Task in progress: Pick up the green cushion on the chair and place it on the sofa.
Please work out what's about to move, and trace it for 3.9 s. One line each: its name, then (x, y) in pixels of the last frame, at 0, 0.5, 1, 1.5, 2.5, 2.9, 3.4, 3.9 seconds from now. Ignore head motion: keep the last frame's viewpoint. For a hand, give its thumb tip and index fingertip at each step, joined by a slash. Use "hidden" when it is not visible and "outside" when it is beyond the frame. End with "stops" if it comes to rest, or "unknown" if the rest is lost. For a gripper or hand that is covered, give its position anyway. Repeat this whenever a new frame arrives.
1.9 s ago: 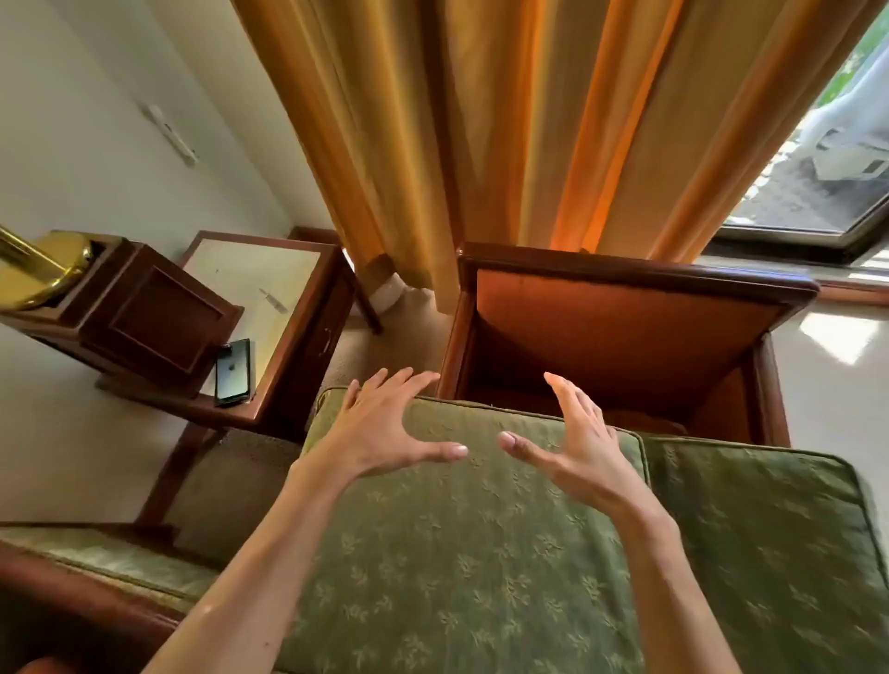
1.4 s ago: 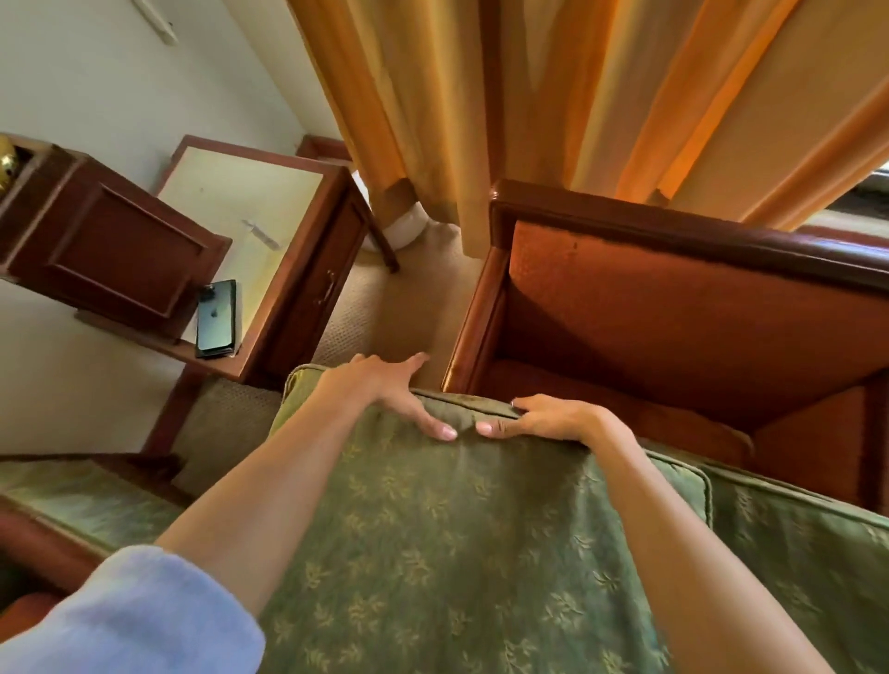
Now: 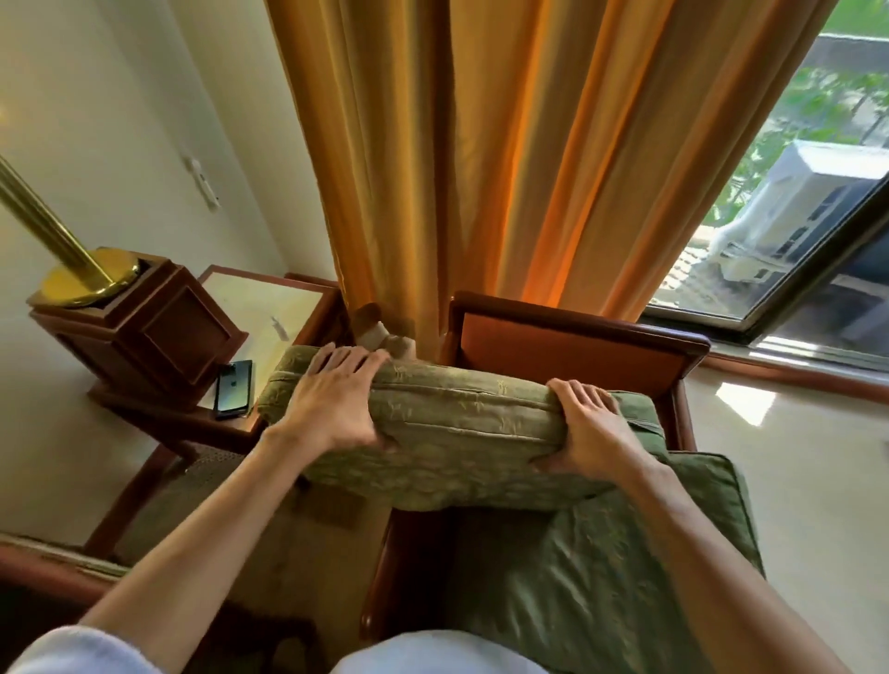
green patterned cushion: (458, 438) (468, 465) (294, 607) outside outside outside outside outside
left hand: (406, 447)/(387, 347) (406, 482)/(364, 407) outside/(96, 620) unknown
right hand: (529, 473)/(546, 386) (525, 471)/(537, 407) (376, 578)/(361, 481) outside outside outside outside unknown

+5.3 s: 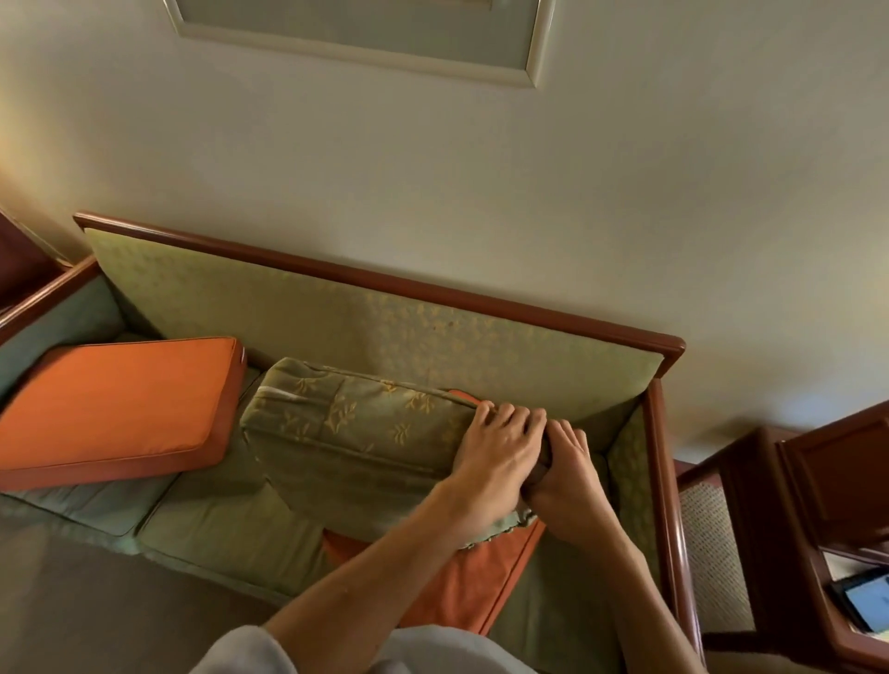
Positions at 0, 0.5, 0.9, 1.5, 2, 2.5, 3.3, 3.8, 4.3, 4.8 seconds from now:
green patterned cushion: (382, 459) (424, 482) (389, 457) (374, 463) (353, 465) (320, 367) (348, 357) (337, 344) (359, 349) (359, 349)
left hand: (507, 473)/(532, 398) (397, 397)/(426, 311) (289, 412)/(311, 318) (320, 457)/(347, 377) (294, 447)/(303, 384) (262, 340)/(271, 291) (309, 319)/(318, 277) (303, 303)/(311, 272) (276, 288)/(279, 259) (263, 237)/(250, 206)
right hand: (519, 483)/(526, 427) (374, 409)/(408, 320) (413, 475)/(443, 394) (397, 491)/(434, 416) (362, 450)/(384, 405) (328, 344)/(344, 307) (353, 326)/(376, 294) (310, 314)/(321, 275) (337, 298)/(370, 279) (290, 234)/(352, 229)

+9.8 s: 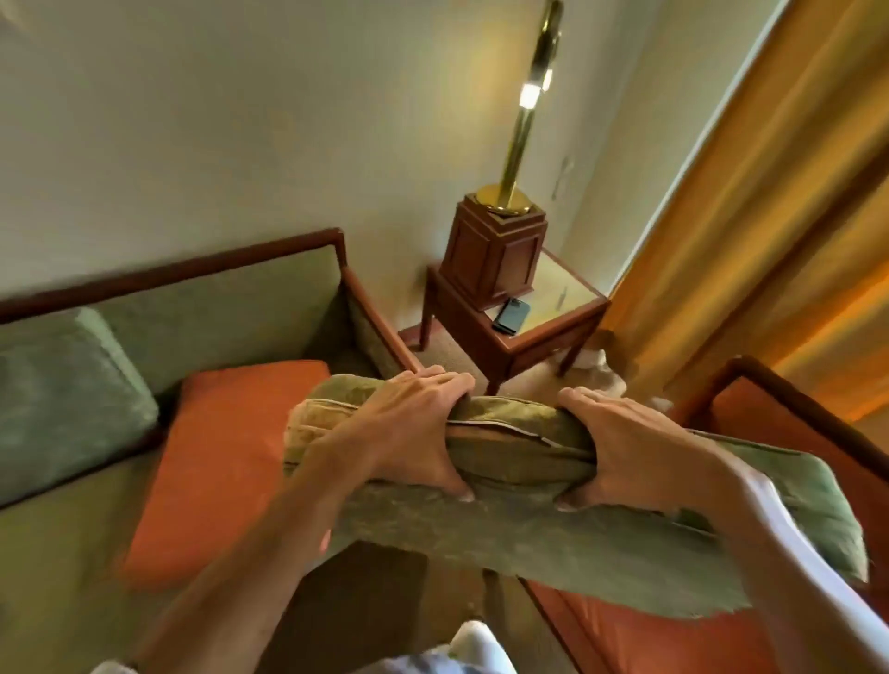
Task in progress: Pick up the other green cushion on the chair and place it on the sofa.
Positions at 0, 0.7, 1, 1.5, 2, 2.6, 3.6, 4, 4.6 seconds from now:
green patterned cushion: (556, 500) (168, 429) (163, 421) (149, 423) (147, 409) (133, 342) (44, 406) (87, 350) (97, 447)
left hand: (482, 501)/(475, 409) (121, 452)/(67, 391) (103, 444)/(50, 379) (89, 449)/(45, 380) (289, 375)/(265, 295) (40, 345)/outside (193, 340)/(168, 288) (57, 309)/outside outside
right hand: (553, 514)/(545, 424) (170, 423)/(161, 361) (207, 396)/(194, 327) (272, 379)/(242, 313) (283, 371)/(269, 312) (13, 350)/outside (177, 355)/(169, 310) (16, 293)/outside (132, 414)/(123, 358)

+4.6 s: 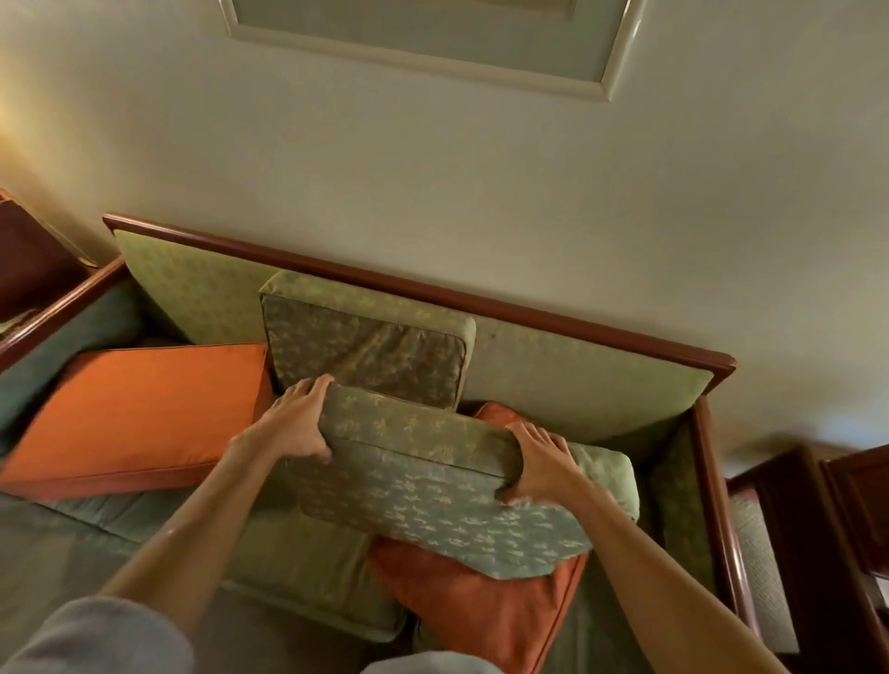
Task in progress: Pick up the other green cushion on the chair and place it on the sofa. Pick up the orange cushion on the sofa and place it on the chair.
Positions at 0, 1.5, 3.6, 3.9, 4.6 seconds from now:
green patterned cushion: (444, 486) (362, 385) stops
orange cushion: (479, 584) (479, 584) (479, 584) (479, 584) (497, 518)
left hand: (332, 463)/(329, 376) (321, 361)/(330, 316) (426, 554)/(385, 564) (439, 491)/(410, 512) (454, 493)/(416, 499)
right hand: (493, 499)/(508, 426) (365, 359)/(384, 322) unknown

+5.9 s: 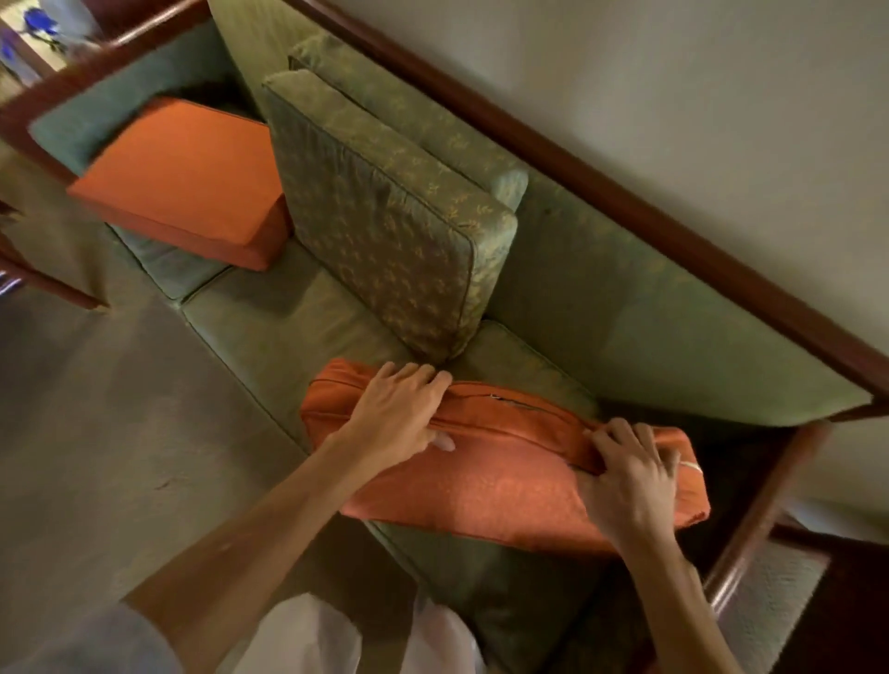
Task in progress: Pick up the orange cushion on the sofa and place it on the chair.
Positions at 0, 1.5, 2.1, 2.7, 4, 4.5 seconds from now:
orange cushion: (500, 466) (443, 453) (468, 630) (436, 533) (398, 533) (403, 465)
left hand: (460, 447)/(453, 377) (438, 484)/(504, 399) (448, 551)/(524, 498) (375, 487)/(517, 371) (311, 429)/(374, 344) (342, 426)/(386, 342)
right hand: (576, 471)/(588, 446) (541, 608)/(601, 532) (438, 620)/(589, 494) (482, 635)/(591, 554) (316, 471)/(407, 382) (433, 540)/(490, 471)

